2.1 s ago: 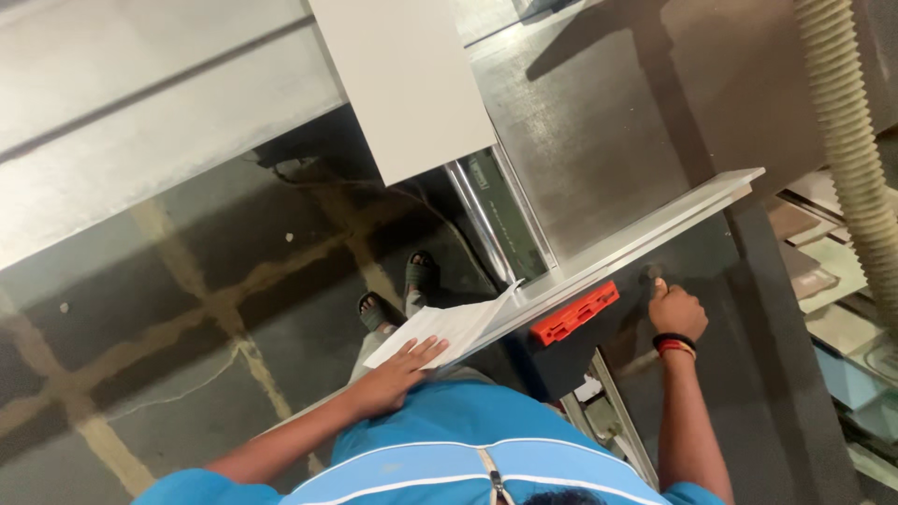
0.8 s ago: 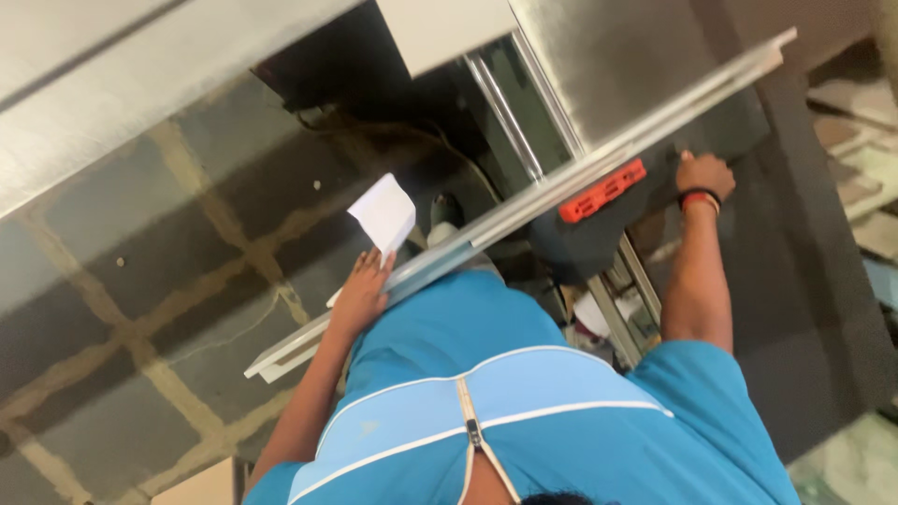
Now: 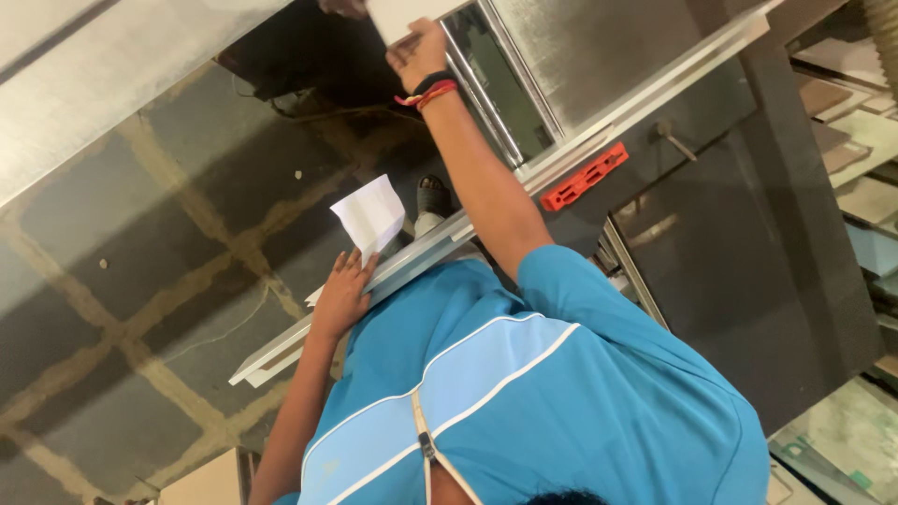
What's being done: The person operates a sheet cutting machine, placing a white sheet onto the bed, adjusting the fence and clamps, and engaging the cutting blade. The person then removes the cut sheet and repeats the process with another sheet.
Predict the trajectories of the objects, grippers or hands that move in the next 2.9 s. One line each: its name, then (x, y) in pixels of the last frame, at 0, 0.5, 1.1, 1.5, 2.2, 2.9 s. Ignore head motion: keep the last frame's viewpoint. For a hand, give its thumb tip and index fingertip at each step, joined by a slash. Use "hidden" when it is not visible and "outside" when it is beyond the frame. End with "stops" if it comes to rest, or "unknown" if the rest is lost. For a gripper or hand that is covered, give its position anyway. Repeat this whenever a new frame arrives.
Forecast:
long aluminium saw fence with red block: (512, 189) (503, 197) (490, 209) (489, 212) (500, 202) (493, 207)
white rectangular board: (414, 11) outside outside outside outside hidden
right hand: outside (626, 60)/(639, 42) (658, 131)/(672, 141) stops

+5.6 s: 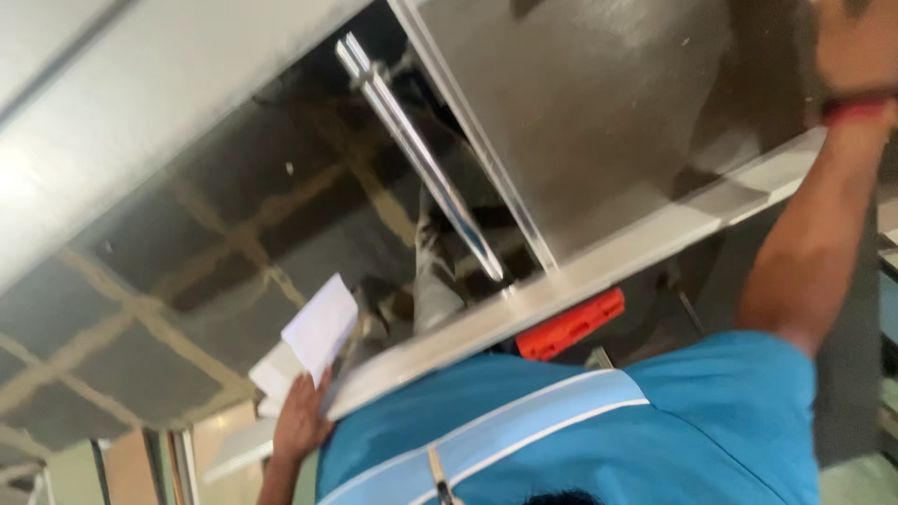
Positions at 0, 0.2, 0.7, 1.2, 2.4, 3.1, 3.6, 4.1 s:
white sheet of printed labels: (312, 337) (319, 328) (316, 309) (319, 286) (333, 268) (261, 230) (188, 209) (181, 194)
long aluminium saw fence with red block: (526, 309) (529, 298) (509, 292) (499, 287) (496, 241) (430, 199) (427, 195) (436, 190)
left hand: (333, 420)/(326, 364) (339, 412)/(331, 359) (351, 388)/(333, 344) (370, 371)/(338, 325) (328, 332)/(321, 306) (266, 299)/(267, 276) (265, 277)/(284, 259) (251, 286)/(255, 272)

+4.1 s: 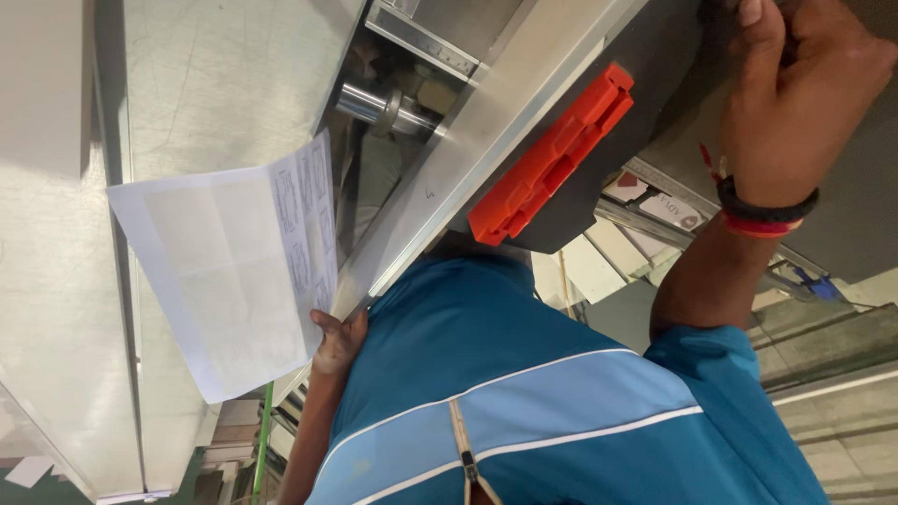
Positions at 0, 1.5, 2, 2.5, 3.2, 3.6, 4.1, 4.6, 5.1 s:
white sheet of printed labels: (232, 267) (249, 258) (273, 241) (300, 224) (203, 203) (324, 220) (519, 400) (707, 276) (669, 276)
long aluminium saw fence with red block: (449, 175) (461, 187) (453, 193) (446, 179) (434, 234) (434, 234) (434, 234) (428, 238) (431, 227)
left hand: (335, 303)/(330, 292) (351, 306)/(312, 307) (353, 302)/(315, 299) (376, 315)/(333, 291) (252, 297)/(212, 281) (303, 298)/(282, 279) (361, 459)/(376, 414) (353, 297)/(369, 199) (329, 306)/(361, 212)
right hand: (760, 17)/(750, 38) (742, 75)/(737, 95) (735, 80)/(735, 99) unknown

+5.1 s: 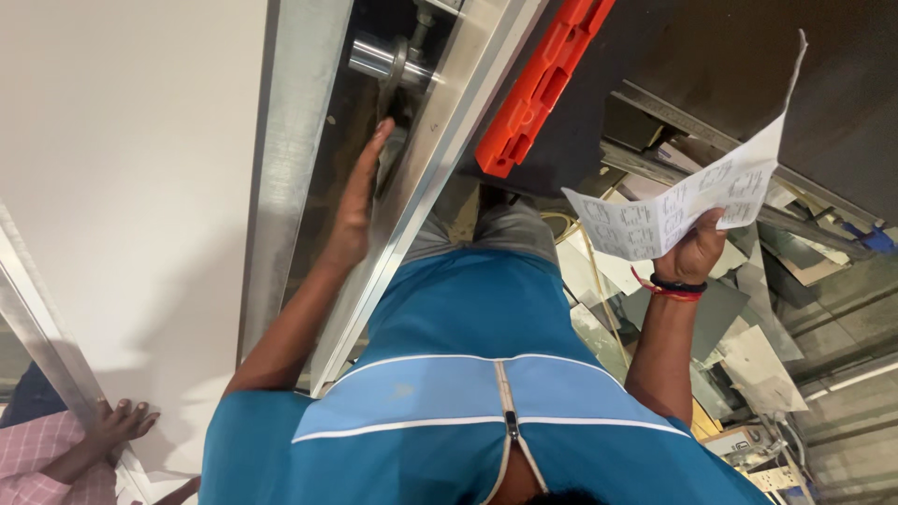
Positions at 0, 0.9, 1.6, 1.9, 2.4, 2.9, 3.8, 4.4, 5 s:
white sheet of printed labels: (702, 196) (595, 207) (370, 222) (357, 235) (362, 232) (375, 221) (479, 342) (425, 329) (442, 334)
long aluminium saw fence with red block: (446, 133) (424, 196) stops
left hand: (355, 222)/(379, 137) (473, 292)/(472, 232) (347, 245)/(351, 225) (346, 263)/(338, 244) (350, 262)/(340, 245) (361, 281)/(353, 254) (460, 376)/(435, 343) (414, 356)/(399, 331) (414, 372)/(423, 345)
right hand: (720, 213)/(713, 183) (609, 240)/(616, 216) (532, 154)/(511, 135) (522, 144)/(503, 119) (499, 138)/(474, 115) (503, 143)/(475, 122) (571, 325)/(562, 297) (487, 311)/(461, 290) (529, 332)/(502, 308)

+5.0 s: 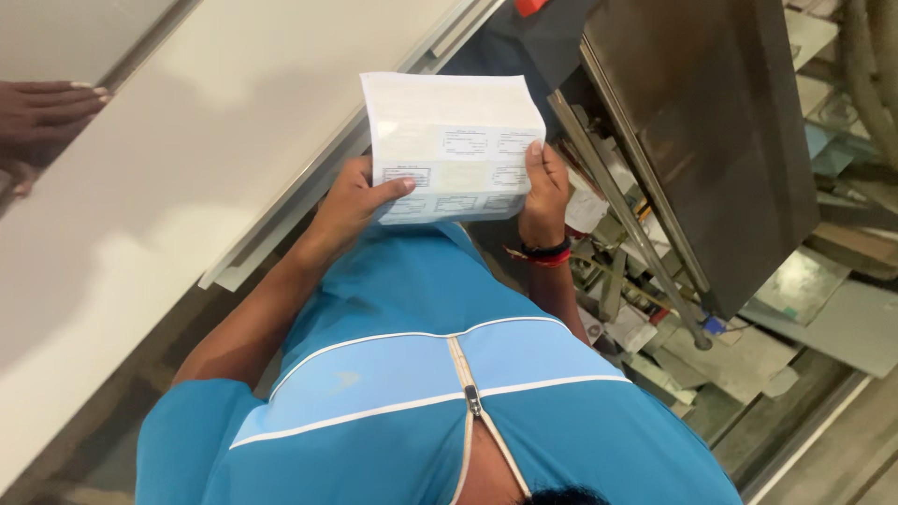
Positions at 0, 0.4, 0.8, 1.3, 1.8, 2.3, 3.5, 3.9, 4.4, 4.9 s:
white sheet of printed labels: (452, 147) (467, 151) (492, 145) (501, 136) (503, 137) (499, 139) (547, 140) (545, 141) (539, 134) (526, 135)
left hand: (410, 185)/(420, 173) (427, 189)/(432, 179) (453, 177)/(453, 171) (468, 175)/(466, 167) (471, 176)/(469, 167) (468, 177)/(466, 166) (503, 184)/(504, 166) (498, 188)/(500, 168) (496, 192)/(498, 172) (484, 193)/(485, 174)
right hand: (537, 146)/(509, 139) (553, 155)/(522, 147) (572, 153)/(541, 143) (577, 148)/(551, 133) (577, 149)/(550, 134) (575, 146)/(547, 132) (589, 180)/(607, 173) (595, 176)/(615, 168) (646, 202)/(647, 193) (694, 197)/(672, 197)

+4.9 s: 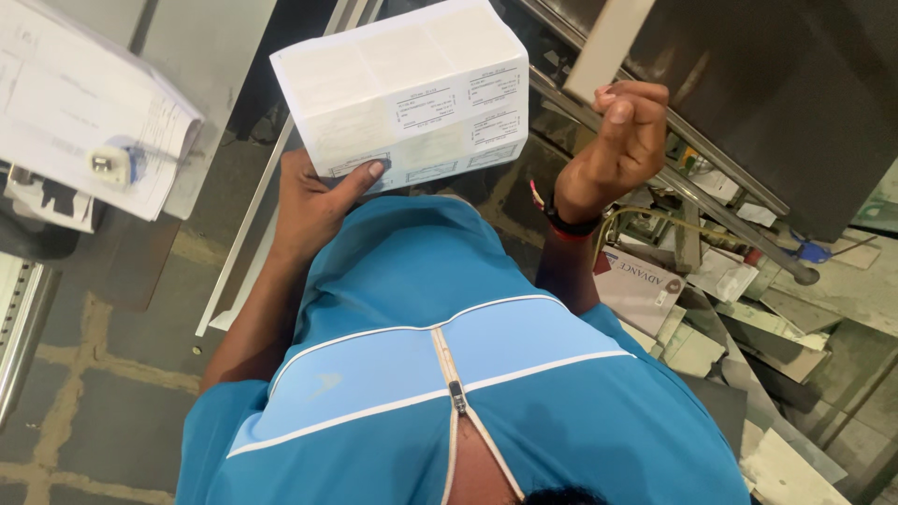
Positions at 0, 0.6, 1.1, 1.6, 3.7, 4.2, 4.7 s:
white sheet of printed labels: (407, 95) (395, 143) (396, 112) (480, 145) (565, 181) (567, 181) (571, 176)
long narrow white board strip: (612, 42) (612, 42) (612, 42) (612, 42) (649, 83) (652, 84) (719, 28)
small white sticker label: (495, 128) (437, 139) (446, 134) (666, 64) hidden hidden (645, 68)
left hand: (380, 169)/(383, 149) (404, 186)/(410, 162) (392, 191)/(391, 189) (434, 177)/(440, 173) (554, 191)/(564, 197) (558, 193)/(564, 198) (561, 190)/(596, 172)
right hand: (615, 101)/(596, 109) (423, 174)/(430, 142) (460, 137)/(459, 136) (663, 69)/(644, 71) unknown

